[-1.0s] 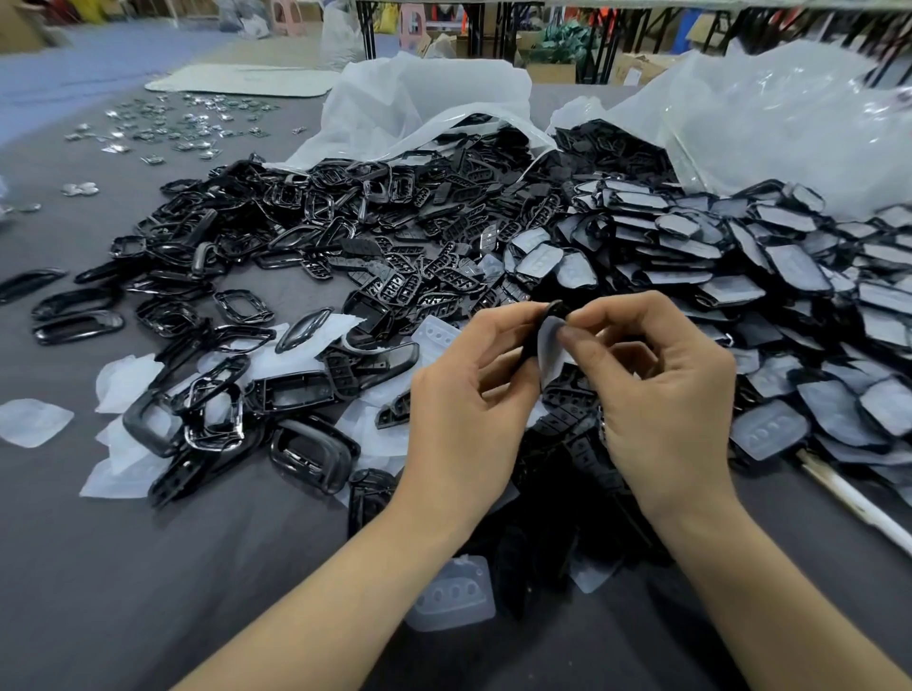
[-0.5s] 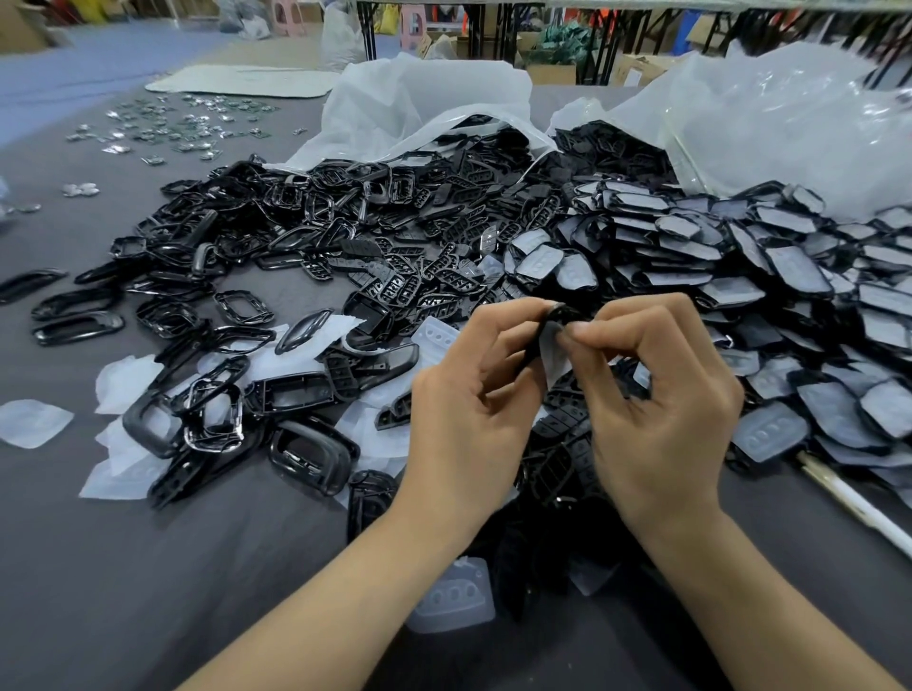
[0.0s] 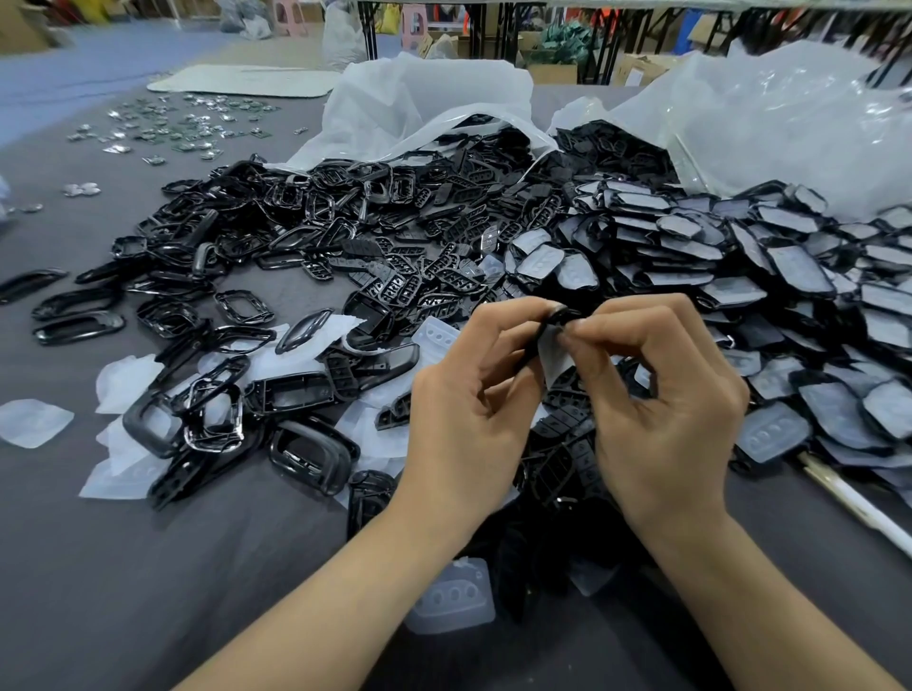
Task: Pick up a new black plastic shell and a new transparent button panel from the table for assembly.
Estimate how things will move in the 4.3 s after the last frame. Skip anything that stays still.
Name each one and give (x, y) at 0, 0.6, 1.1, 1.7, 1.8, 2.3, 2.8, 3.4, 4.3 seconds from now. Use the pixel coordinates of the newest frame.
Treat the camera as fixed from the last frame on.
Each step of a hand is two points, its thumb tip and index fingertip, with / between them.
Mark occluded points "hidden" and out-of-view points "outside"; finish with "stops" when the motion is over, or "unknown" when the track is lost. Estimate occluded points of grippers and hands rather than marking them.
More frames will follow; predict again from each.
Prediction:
black plastic key shell with translucent button panel: (551, 346) (563, 354) (579, 351) (567, 357) (564, 358) (573, 370) (558, 375) (571, 381) (584, 374)
left hand: (546, 356)/(571, 311) (549, 374)/(575, 321) (593, 401)/(577, 327) (589, 388)/(551, 325) (584, 386)/(552, 323) (553, 383)/(556, 326) (546, 357)/(542, 322) (554, 371)/(561, 321) (555, 388)/(583, 352)
right hand: (574, 328)/(573, 329) (558, 331)/(560, 312) (567, 331)/(562, 331) (564, 331)/(566, 335) (557, 331)/(562, 334) (570, 344)/(567, 323) (549, 343)/(553, 331) (557, 336)/(544, 350) (580, 332)/(582, 340)

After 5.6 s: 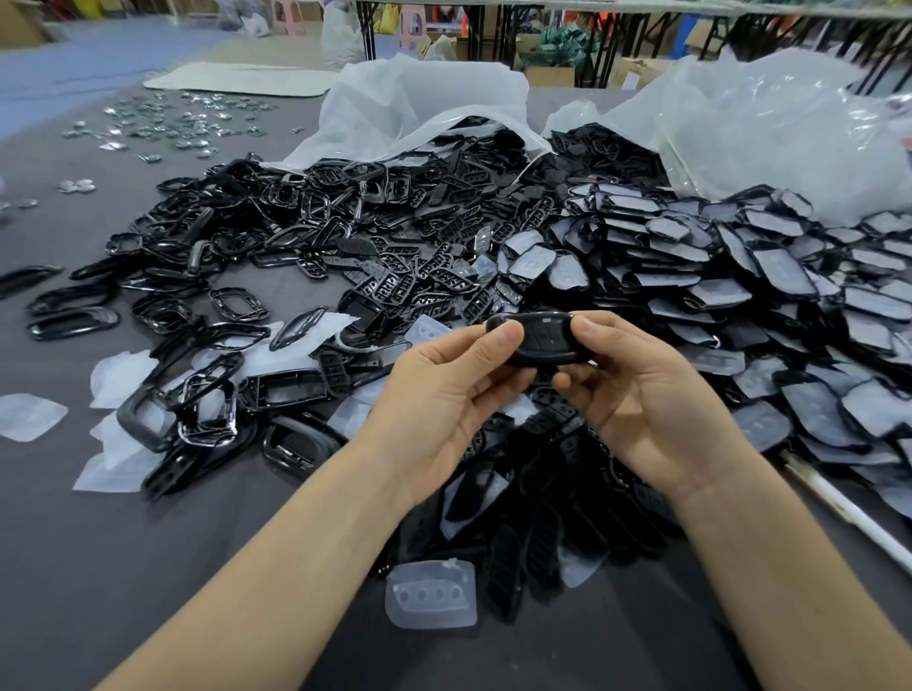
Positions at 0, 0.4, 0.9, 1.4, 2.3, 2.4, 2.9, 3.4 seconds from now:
black plastic key shell with translucent button panel: (542, 339) (538, 337) (548, 337) (554, 340) (536, 372) (537, 373) (542, 371) (531, 376)
left hand: (517, 333)/(539, 333) (512, 339)/(518, 333) (542, 358)/(555, 349) (514, 332)/(522, 286) (521, 360)/(540, 356) (521, 361)/(539, 357) (521, 354)/(546, 340) (519, 374)/(544, 359)
right hand: (572, 328)/(563, 329) (569, 328)/(567, 326) (600, 314)/(568, 296) (571, 328)/(579, 298) (546, 363)/(562, 355) (546, 362)/(559, 355) (558, 344)/(558, 347) (537, 362)/(554, 351)

